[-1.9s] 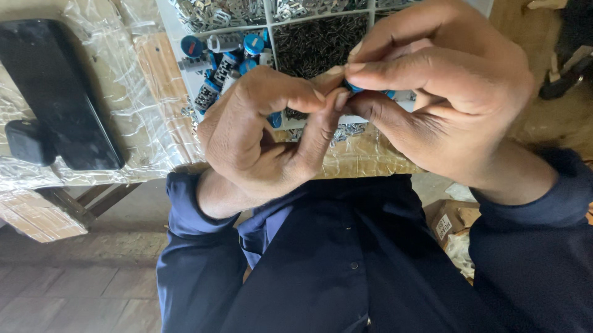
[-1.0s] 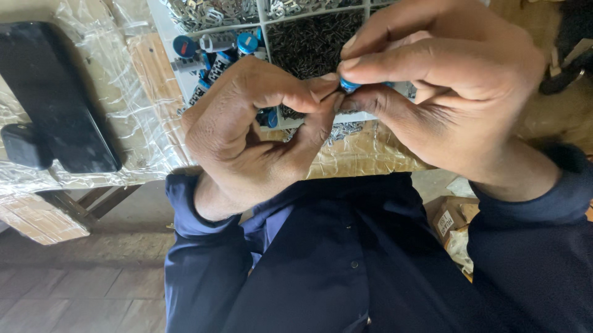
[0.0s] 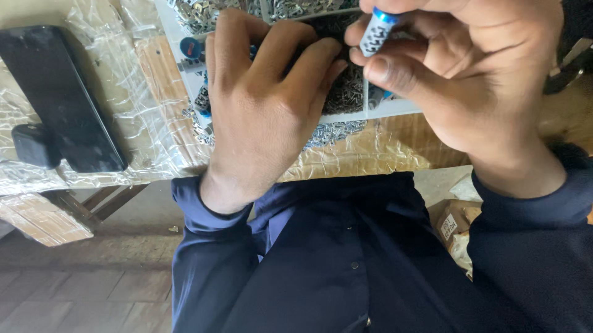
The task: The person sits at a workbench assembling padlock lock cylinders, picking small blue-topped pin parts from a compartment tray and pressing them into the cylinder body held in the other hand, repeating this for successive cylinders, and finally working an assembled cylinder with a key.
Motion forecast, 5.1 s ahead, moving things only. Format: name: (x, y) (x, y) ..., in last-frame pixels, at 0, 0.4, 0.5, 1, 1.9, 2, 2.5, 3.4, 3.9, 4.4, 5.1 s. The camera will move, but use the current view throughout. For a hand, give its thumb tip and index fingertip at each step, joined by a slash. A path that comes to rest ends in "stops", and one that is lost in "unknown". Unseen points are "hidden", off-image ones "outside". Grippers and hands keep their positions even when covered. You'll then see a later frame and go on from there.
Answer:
blue-capped lock cylinder: (376, 33) (365, 32) (366, 42) (359, 67) (373, 35) (369, 37) (359, 72) (364, 52) (356, 68) (357, 92) (369, 47)
left hand: (332, 66)/(322, 48) (342, 72)/(327, 53) (337, 70)/(326, 51) (342, 78)/(328, 62) (344, 63)/(324, 48) (341, 62)/(326, 51) (334, 84)/(326, 80) (329, 77)/(327, 63) (336, 90)/(300, 70) (329, 98)/(289, 82) (333, 66)/(324, 61)
right hand: (386, 78)/(377, 52) (389, 42)/(379, 11) (374, 53)/(376, 8) (361, 76)/(375, 36) (376, 77)/(385, 40) (372, 73)/(383, 30) (361, 79)/(374, 41) (366, 65)/(375, 24) (360, 79)/(372, 37) (352, 99)/(383, 69) (356, 63)/(381, 20)

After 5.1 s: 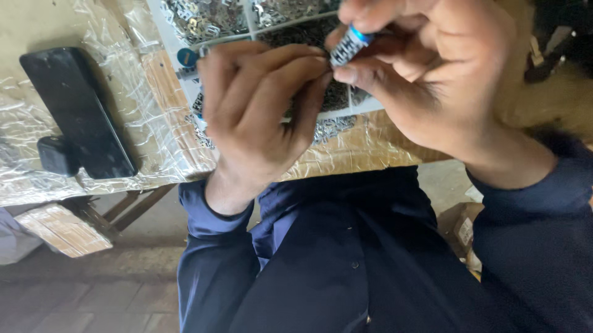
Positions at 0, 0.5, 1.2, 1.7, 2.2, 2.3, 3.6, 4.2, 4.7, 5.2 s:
blue-capped lock cylinder: (347, 46) (448, 178) (442, 186) (504, 117) (502, 178) (487, 189) (375, 196) (363, 215) (410, 213) (364, 199)
left hand: (318, 67)/(307, 62) (462, 92)/(460, 76) (340, 211)/(348, 199) (419, 154)/(433, 137) (348, 173)/(359, 161) (334, 179)/(344, 170) (351, 198)/(346, 193) (366, 217)/(352, 198) (385, 176)/(395, 162) (349, 200)/(348, 201)
right hand: (338, 63)/(355, 21) (430, 194)/(458, 167) (432, 199)/(458, 184) (484, 134)/(538, 107) (481, 191)/(531, 157) (468, 204)/(509, 169) (372, 214)/(381, 184) (368, 230)/(368, 204) (405, 228)/(417, 203) (364, 216)/(370, 189)

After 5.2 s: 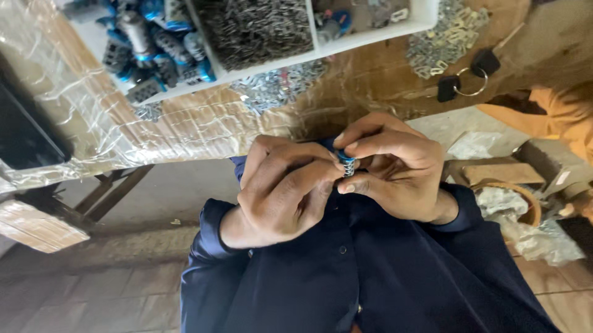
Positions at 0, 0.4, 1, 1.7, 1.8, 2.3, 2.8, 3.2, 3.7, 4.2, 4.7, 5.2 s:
blue-capped lock cylinder: (347, 164) (313, 167) (289, 177) (317, 173) (320, 165) (313, 172) (325, 175) (310, 168) (304, 180) (308, 178) (306, 183) (324, 167)
left hand: (329, 165)/(327, 167) (304, 169)/(293, 168) (214, 137)/(170, 110) (257, 167)/(252, 162) (253, 158)/(249, 160) (307, 195)/(300, 188) (278, 151)/(276, 139) (300, 184)/(294, 178) (216, 136)/(177, 114) (221, 135)/(174, 110) (224, 156)/(209, 150) (219, 159)/(220, 162)
right hand: (347, 182)/(352, 152) (317, 184)/(317, 155) (295, 199)/(287, 166) (318, 189)/(315, 156) (320, 186)/(319, 150) (321, 193)/(312, 164) (324, 193)/(323, 155) (314, 190)/(309, 157) (309, 197)/(301, 166) (312, 197)/(305, 169) (308, 198)/(302, 165) (323, 187)/(322, 149)

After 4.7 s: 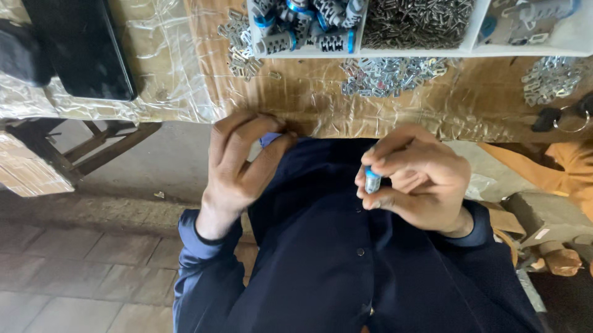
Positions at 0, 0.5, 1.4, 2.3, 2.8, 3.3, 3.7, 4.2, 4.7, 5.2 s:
blue-capped lock cylinder: (372, 180) (397, 169) (383, 170) (381, 171) (402, 187) (545, 165) (385, 167) (442, 259) hidden hidden
pair of black-headed keys on a ring: (569, 116) (569, 116) (569, 116) (569, 116) (569, 116) (488, 155) (341, 150) (428, 285) hidden hidden
left hand: (288, 136)/(282, 125) (288, 137)/(298, 139) (310, 138)/(285, 105) (382, 184)/(379, 173) (438, 208)/(428, 176) (485, 155)/(485, 110) (337, 169)/(320, 159) (449, 203)/(455, 191) outside outside
right hand: (368, 196)/(376, 162) (388, 189)/(404, 152) (378, 191)/(384, 152) (376, 197)/(390, 158) (411, 211)/(427, 185) (537, 167)/(558, 161) (385, 172)/(395, 162) (411, 196)/(424, 167) (498, 9)/outside outside

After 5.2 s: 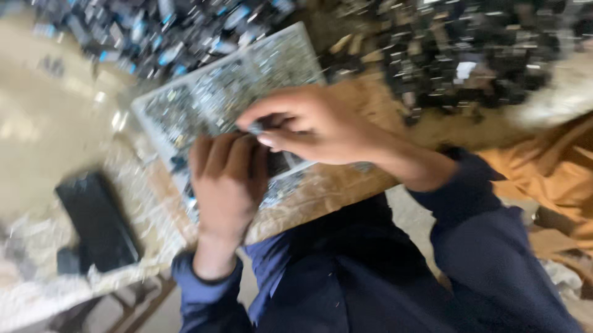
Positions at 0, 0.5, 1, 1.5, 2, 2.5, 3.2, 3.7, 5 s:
blue-capped lock cylinder: (258, 128) (277, 137) (272, 146) (272, 147) (272, 149) (273, 151) (274, 132) (273, 146) (275, 141)
left hand: (260, 146)/(255, 142) (264, 147)/(252, 144) (265, 152)/(257, 149) (271, 154)/(258, 151) (268, 157)/(257, 153) (260, 161)/(244, 157) (265, 146)/(254, 138) (264, 156)/(245, 152) (257, 152)/(241, 150)
right hand: (264, 144)/(242, 129) (278, 154)/(270, 127) (279, 161)/(266, 132) (270, 153)/(259, 140) (277, 164)/(267, 136) (275, 166)/(268, 138) (273, 147)/(267, 118) (275, 157)/(270, 132) (278, 156)/(274, 129)

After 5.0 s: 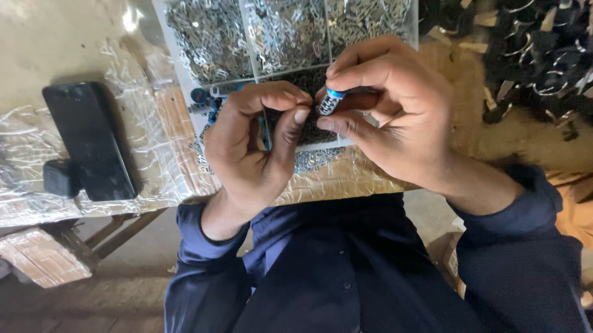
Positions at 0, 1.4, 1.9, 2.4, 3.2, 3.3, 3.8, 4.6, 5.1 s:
blue-capped lock cylinder: (330, 102) (330, 109) (329, 102) (323, 111) (329, 114) (329, 116) (311, 129) (375, 216) (392, 200)
left hand: (303, 111)/(285, 103) (310, 121)/(284, 113) (311, 108)/(306, 99) (309, 107)/(301, 99) (317, 122)/(305, 116) (320, 123)/(303, 115) (286, 119)/(274, 116) unknown
right hand: (326, 121)/(335, 86) (326, 125)/(332, 89) (331, 114)/(332, 79) (325, 121)/(323, 88) (325, 133)/(324, 97) (323, 133)/(323, 99) (315, 142)/(312, 111) (372, 229)/(380, 211) (385, 214)/(396, 199)

